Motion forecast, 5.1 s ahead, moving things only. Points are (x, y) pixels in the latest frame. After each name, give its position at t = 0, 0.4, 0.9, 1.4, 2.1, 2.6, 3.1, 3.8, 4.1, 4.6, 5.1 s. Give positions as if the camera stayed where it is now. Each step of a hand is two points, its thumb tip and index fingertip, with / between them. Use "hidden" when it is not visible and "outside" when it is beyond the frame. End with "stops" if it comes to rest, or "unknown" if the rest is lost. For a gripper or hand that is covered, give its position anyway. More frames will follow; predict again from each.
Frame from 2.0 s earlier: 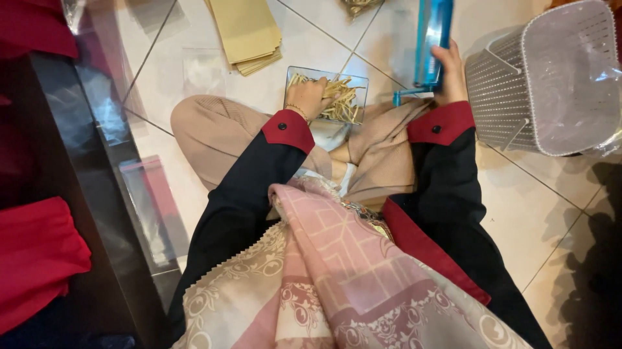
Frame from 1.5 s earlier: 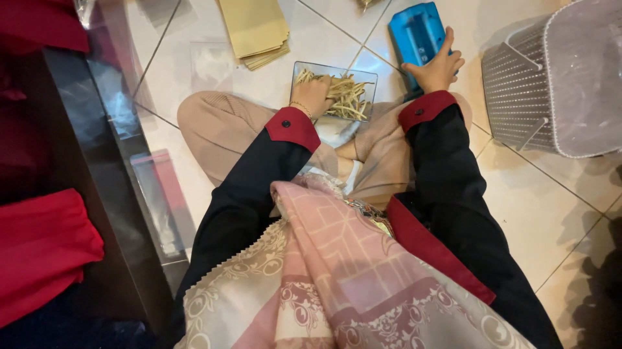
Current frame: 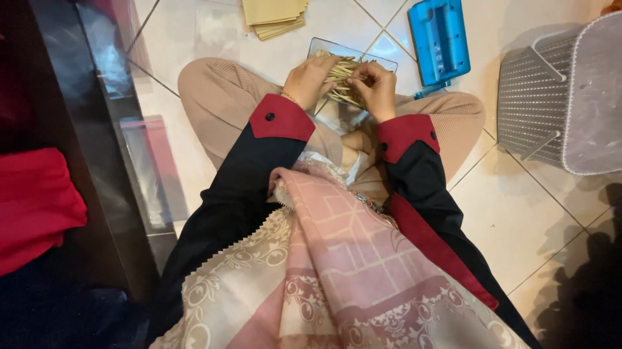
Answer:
bunch of shredded tan paper strips: (343, 79) (339, 77) (337, 75) (330, 76) (330, 76) (328, 77) (325, 76) (338, 79) (348, 78) stops
clear plastic bag: (218, 31) (218, 31) (218, 31) (204, 43) (180, 91) (212, 100) (233, 102) (316, 46) (328, 62) (330, 60) (336, 57)
left hand: (335, 83)/(337, 56) (327, 76)/(334, 67) (321, 77)/(310, 45) (191, 79)/(179, 71) (112, 112)/(89, 79) (192, 99)/(181, 83) (253, 122)/(231, 93) (314, 52)/(317, 39) (324, 63)/(326, 50) (320, 59)/(287, 39) (325, 68)/(326, 51)
right hand: (349, 76)/(353, 80) (329, 98)/(332, 61) (320, 98)/(313, 69) (314, 101)/(327, 89) (326, 95)/(332, 79) (325, 93)/(332, 80) (326, 94)/(331, 81) (344, 81)/(344, 59) (353, 69)/(347, 56) (358, 70)/(356, 64) (354, 72)/(351, 63)

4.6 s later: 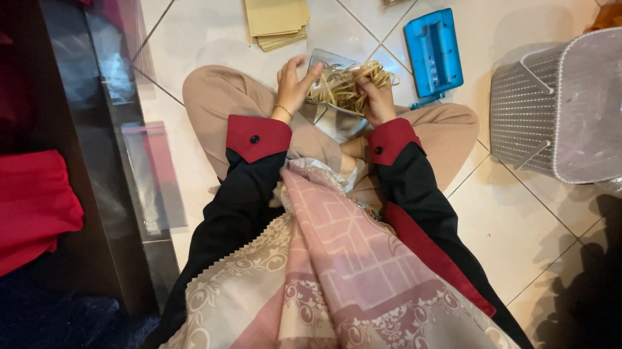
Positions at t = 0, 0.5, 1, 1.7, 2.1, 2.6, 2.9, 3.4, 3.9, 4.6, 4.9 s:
bunch of shredded tan paper strips: (350, 85) (349, 87) (338, 85) (344, 83) (348, 78) (349, 84) (349, 80) (360, 74) (355, 74) (353, 70) (357, 73)
clear plastic bag: (330, 68) (336, 64) (319, 48) (319, 65) (324, 62) (337, 64) (328, 55) (343, 33) (347, 36) (343, 31) (349, 34)
left hand: (321, 66)/(288, 47) (326, 74)/(327, 58) (316, 65)/(309, 61) (325, 70)/(310, 67) (328, 73)/(315, 54) (331, 79)/(329, 76) (328, 80)/(328, 79) (345, 57)/(353, 47) (353, 64)/(361, 48) (350, 57)/(351, 51) (350, 65)/(346, 39)
right hand: (358, 77)/(355, 72) (353, 79)/(351, 71) (348, 93)/(351, 71) (342, 85)/(347, 72) (339, 75)/(340, 75) (334, 85)/(342, 84) (346, 83)/(355, 73) (358, 77)/(378, 64) (359, 86)/(363, 66) (360, 68)/(362, 54) (359, 69)/(386, 55)

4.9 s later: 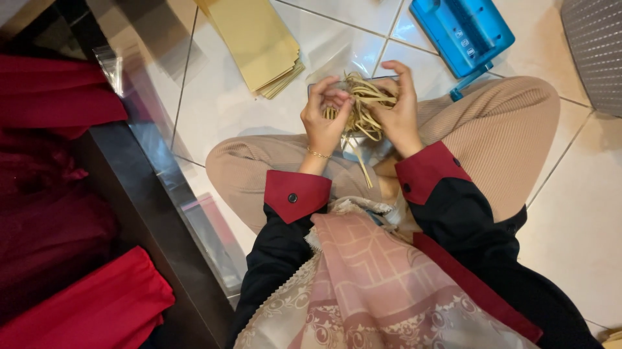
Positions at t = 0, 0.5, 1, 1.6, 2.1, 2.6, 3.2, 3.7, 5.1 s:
bunch of shredded tan paper strips: (362, 102) (373, 102) (371, 103) (342, 96) (351, 93) (358, 99) (355, 93) (350, 94) (322, 90)
clear plastic bag: (338, 64) (356, 74) (358, 71) (335, 76) (342, 60) (341, 71) (333, 63) (325, 60) (287, 73)
left hand: (350, 97)/(334, 75) (360, 99)/(334, 84) (370, 108)/(353, 80) (329, 87)/(321, 79) (357, 98)/(346, 77) (349, 96)/(340, 82) (356, 98)/(352, 86) (356, 98)/(355, 88) (305, 82)/(301, 76)
right hand: (362, 96)/(388, 70) (372, 91)/(385, 90) (364, 96)/(381, 88) (343, 113)/(353, 78) (364, 98)/(359, 93) (359, 96)/(390, 81) (381, 90)/(379, 76) (368, 91)/(382, 77) (356, 107)/(367, 82)

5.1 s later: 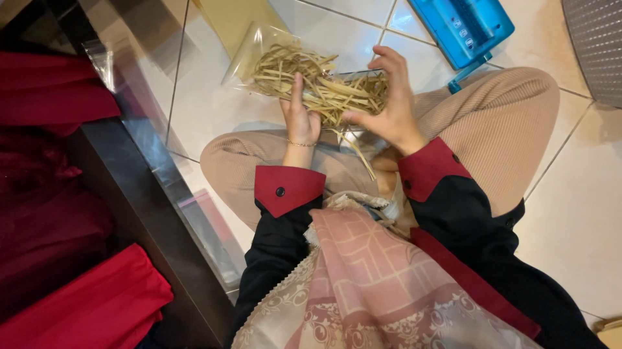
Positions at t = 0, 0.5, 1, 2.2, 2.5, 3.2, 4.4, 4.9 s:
bunch of shredded tan paper strips: (316, 83) (317, 79) (309, 74) (297, 77) (295, 72) (291, 63) (302, 63) (313, 70)
clear plastic bag: (280, 66) (294, 60) (290, 59) (274, 62) (267, 53) (273, 49) (284, 50) (298, 56)
left hand: (298, 75)/(294, 69) (324, 83)/(307, 69) (329, 79)/(324, 63) (307, 77)/(312, 68) (317, 76)/(311, 69) (345, 82)/(334, 66) (351, 97)/(337, 74) (319, 100)/(322, 77)
right hand: (351, 100)/(362, 74) (349, 95)/(349, 97) (345, 107)/(333, 88) (324, 119)/(347, 77) (348, 102)/(347, 95) (365, 100)/(348, 71) (376, 108)/(351, 79) (379, 88)/(358, 82)

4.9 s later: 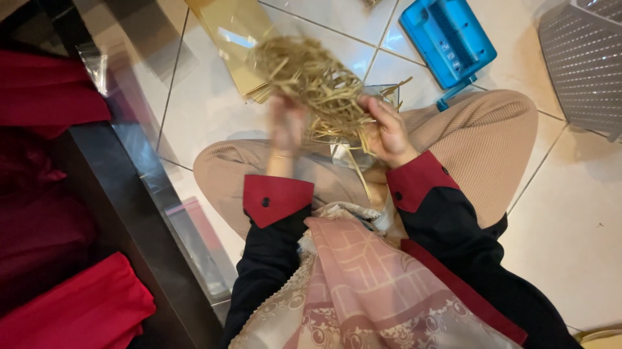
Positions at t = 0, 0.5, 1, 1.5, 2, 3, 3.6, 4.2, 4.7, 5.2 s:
bunch of shredded tan paper strips: (311, 80) (301, 98) (301, 87) (317, 85) (289, 84) (261, 72) (259, 67) (260, 77) (280, 74) (278, 73)
clear plastic bag: (296, 66) (297, 96) (293, 80) (313, 79) (289, 80) (254, 67) (251, 61) (239, 67) (268, 64) (267, 65)
left hand: (316, 108)/(320, 87) (222, 85)/(224, 82) (317, 93)/(310, 80) (359, 113)/(351, 99) (299, 82)/(293, 82) (316, 92)/(285, 76) (319, 87)/(262, 76) (300, 89)/(252, 83) (327, 91)/(282, 74) (319, 92)/(273, 78)
right hand: (372, 100)/(353, 93) (369, 103)/(356, 101) (359, 115)/(341, 104) (381, 96)/(353, 96) (375, 85)/(342, 80) (324, 142)/(323, 102) (325, 149)/(341, 134) (352, 108)/(367, 82) (344, 106)/(351, 91) (340, 113)/(344, 105)

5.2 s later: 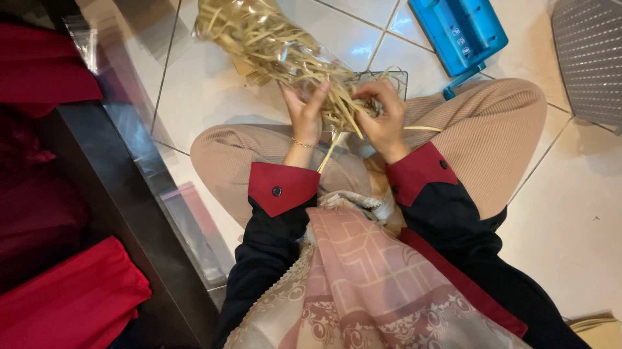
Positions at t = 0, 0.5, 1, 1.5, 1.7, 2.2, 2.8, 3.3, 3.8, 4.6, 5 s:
bunch of shredded tan paper strips: (282, 56) (318, 57) (272, 61) (314, 53) (326, 49) (276, 56) (314, 62) (294, 63) (290, 60) (271, 79) (270, 67)
clear plastic bag: (270, 47) (311, 49) (264, 56) (309, 47) (322, 44) (267, 51) (310, 58) (288, 59) (285, 56) (266, 79) (268, 65)
left hand: (325, 78)/(276, 61) (361, 106)/(335, 80) (312, 79)/(280, 69) (364, 106)/(335, 75) (369, 109)/(344, 76) (324, 84)/(293, 68) (377, 114)/(367, 91) (337, 88)/(333, 76) (331, 89)/(321, 75) (307, 81)/(308, 82) (341, 90)/(319, 69)
right hand: (346, 101)/(351, 93) (381, 79)/(387, 63) (338, 108)/(341, 102) (373, 84)/(398, 68) (385, 81)/(394, 62) (346, 99)/(356, 89) (380, 78)/(399, 61) (359, 83)/(372, 71) (364, 87)/(369, 78) (335, 114)/(349, 85) (353, 99)/(356, 89)

